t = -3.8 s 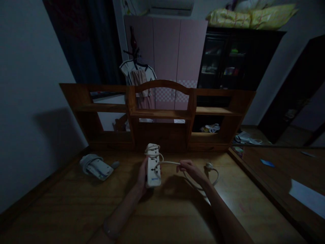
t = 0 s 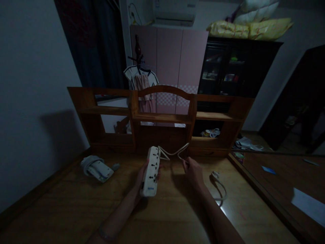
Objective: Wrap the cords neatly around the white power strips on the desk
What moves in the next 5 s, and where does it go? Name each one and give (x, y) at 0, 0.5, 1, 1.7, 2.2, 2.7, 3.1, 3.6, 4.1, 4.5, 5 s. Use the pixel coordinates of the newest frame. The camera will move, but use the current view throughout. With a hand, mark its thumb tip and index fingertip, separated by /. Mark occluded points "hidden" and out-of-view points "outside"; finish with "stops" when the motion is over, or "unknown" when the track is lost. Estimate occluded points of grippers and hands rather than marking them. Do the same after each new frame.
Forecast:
white power strip with cord: (152, 171) (153, 184) (155, 213) (149, 237) outside outside outside outside (157, 241) outside (113, 243)
left hand: (151, 162)/(160, 163) (157, 173)/(166, 170) (151, 234)/(154, 193) (157, 241)/(148, 207) (161, 237)/outside (151, 220)/outside (157, 225)/outside (163, 237)/(181, 241) (154, 218)/(172, 239) (149, 231)/outside (124, 198)/(136, 205)
right hand: (185, 162)/(185, 164) (185, 163)/(181, 161) (181, 170)/(178, 169) (189, 162)/(187, 162) (184, 171)/(183, 172) (189, 172)/(188, 172) (186, 175)/(185, 175) (186, 176)/(185, 176) (185, 177)/(189, 169) (162, 214)/(155, 195) (163, 215)/(165, 215)

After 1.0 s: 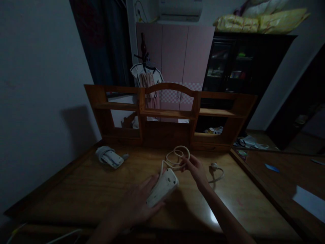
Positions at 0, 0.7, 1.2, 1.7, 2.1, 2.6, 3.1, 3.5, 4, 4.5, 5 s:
white power strip with cord: (161, 190) (156, 208) (170, 216) (165, 215) (170, 215) (171, 215) (163, 211) (165, 215) (130, 208) (144, 217) outside
left hand: (159, 204)/(160, 175) (163, 211)/(155, 187) (167, 205)/(182, 219) (159, 195)/(180, 219) (163, 199)/(184, 225) (168, 204)/(183, 211) (161, 191)/(175, 208) (159, 197)/(177, 228) (137, 175)/(146, 183) (158, 192)/(160, 182) (180, 242)/(188, 220)
right hand: (184, 158)/(182, 158) (191, 151)/(189, 152) (186, 159)/(185, 160) (191, 161)/(190, 161) (189, 163)/(187, 164) (188, 164)/(187, 165) (188, 165)/(191, 159) (168, 189)/(162, 174) (169, 193)/(170, 193) (169, 212)/(172, 208) (179, 227)/(176, 211)

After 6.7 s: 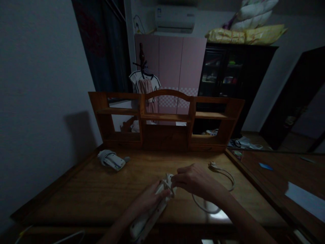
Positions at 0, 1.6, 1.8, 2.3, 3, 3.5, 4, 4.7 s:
white power strip with cord: (154, 208) (160, 198) (157, 195) (154, 188) (166, 211) (175, 206) (162, 173) (165, 166)
left hand: (170, 190)/(171, 184) (169, 189)/(166, 171) (168, 182)/(166, 175) (163, 176)/(162, 176) (178, 208)/(179, 195) (184, 206)/(174, 171) (170, 164)/(167, 161) (171, 157)/(169, 155)
right hand: (177, 183)/(175, 186) (174, 180)/(172, 183) (174, 179)/(172, 182) (180, 183)/(178, 183) (178, 190)/(176, 186) (176, 177)/(174, 177) (174, 162)/(174, 166) (180, 162)/(175, 155)

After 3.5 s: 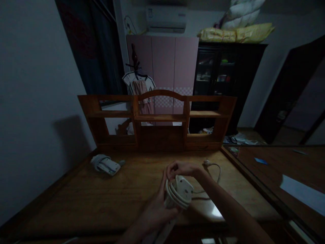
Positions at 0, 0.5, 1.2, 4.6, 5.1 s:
white power strip with cord: (170, 209) (158, 175) (161, 168) (167, 163) (168, 163)
left hand: (179, 209)/(169, 173) (165, 166)/(162, 162) (167, 158)/(165, 156) (171, 161)/(163, 149) (171, 162)/(160, 150)
right hand: (171, 179)/(170, 179) (170, 163)/(170, 167) (176, 163)/(171, 156) (179, 157)/(177, 152) (178, 158)/(177, 152)

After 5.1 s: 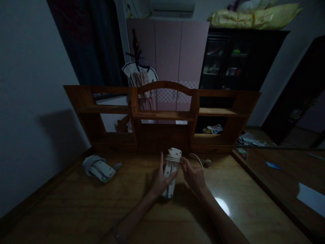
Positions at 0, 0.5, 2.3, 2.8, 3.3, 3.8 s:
white power strip with cord: (171, 172) (171, 173) (175, 173) (175, 171) (175, 171) (165, 165)
left hand: (176, 171)/(162, 154) (175, 171)/(164, 153) (180, 177)/(168, 157) (179, 175)/(171, 159) (179, 175)/(171, 158) (169, 165)/(160, 156)

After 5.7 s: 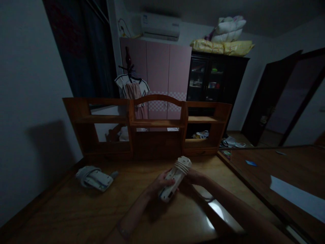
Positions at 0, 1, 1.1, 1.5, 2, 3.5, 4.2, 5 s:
white power strip with cord: (175, 179) (171, 171) (171, 171) (173, 173) (173, 172) (176, 175) stops
left hand: (175, 182)/(176, 171) (174, 174)/(166, 160) (174, 174)/(166, 160) (175, 176)/(168, 163) (175, 175)/(170, 161) (177, 178)/(176, 167) (177, 179)/(170, 163) (176, 177)/(169, 162)

